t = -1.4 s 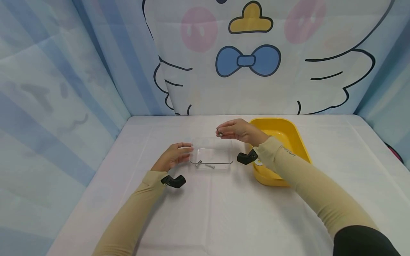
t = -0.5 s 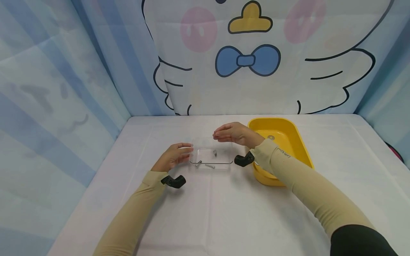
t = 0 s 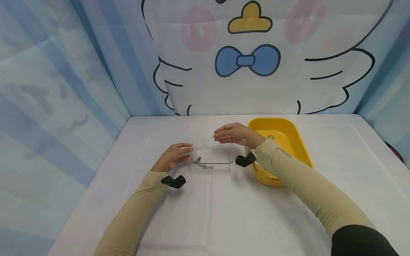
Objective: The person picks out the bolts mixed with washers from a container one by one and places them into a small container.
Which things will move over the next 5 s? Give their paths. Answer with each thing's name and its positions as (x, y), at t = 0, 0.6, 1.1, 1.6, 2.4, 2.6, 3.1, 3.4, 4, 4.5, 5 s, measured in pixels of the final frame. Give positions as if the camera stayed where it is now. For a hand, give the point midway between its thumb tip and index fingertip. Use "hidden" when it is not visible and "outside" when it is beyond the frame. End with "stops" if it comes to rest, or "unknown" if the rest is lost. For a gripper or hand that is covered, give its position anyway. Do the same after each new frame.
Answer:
right hand: (217, 133) (218, 133) (217, 136) (220, 137) (234, 133) (239, 133) (251, 135) (254, 136) (260, 138) (260, 141) (257, 143)

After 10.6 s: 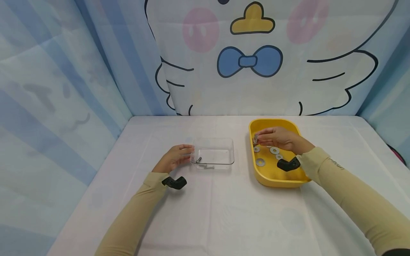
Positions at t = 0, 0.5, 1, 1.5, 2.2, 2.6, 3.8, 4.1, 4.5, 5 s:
short silver bolt: (256, 139) (257, 135) (251, 131) (240, 131) (228, 134) (222, 136) (206, 143) (206, 143) (204, 158) (204, 158)
right hand: (258, 136) (258, 131) (250, 130) (240, 130) (228, 132) (222, 134) (208, 142) (207, 142) (208, 137) (213, 133)

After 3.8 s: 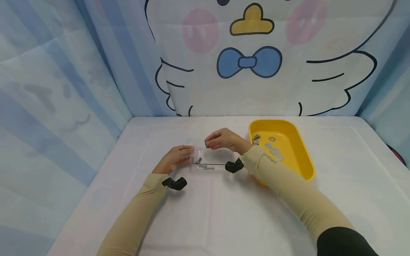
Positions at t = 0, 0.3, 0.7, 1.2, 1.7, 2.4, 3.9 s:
short silver bolt: (206, 144) (206, 144) (204, 159) stops
right hand: (208, 143) (207, 143) (208, 137) (212, 134) (229, 133) (254, 135) (256, 147)

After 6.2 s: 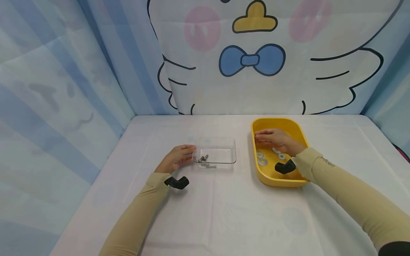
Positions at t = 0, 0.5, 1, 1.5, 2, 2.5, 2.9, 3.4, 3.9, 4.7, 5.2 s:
short silver bolt: hidden (261, 133) (261, 128) (249, 126) (236, 127) (228, 130) (224, 133) (222, 136) (222, 137) (219, 167) (219, 167)
right hand: (256, 135) (262, 130) (260, 125) (251, 123) (238, 124) (229, 127) (226, 130) (223, 134) (223, 135) (227, 130) (237, 129)

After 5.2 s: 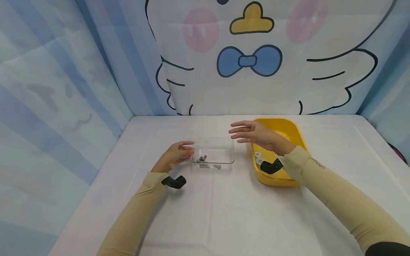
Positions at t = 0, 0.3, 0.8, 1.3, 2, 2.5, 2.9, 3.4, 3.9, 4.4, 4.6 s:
right hand: (235, 129) (244, 128) (258, 128) (257, 132) (256, 134) (255, 138) (253, 142) (254, 140) (254, 137) stops

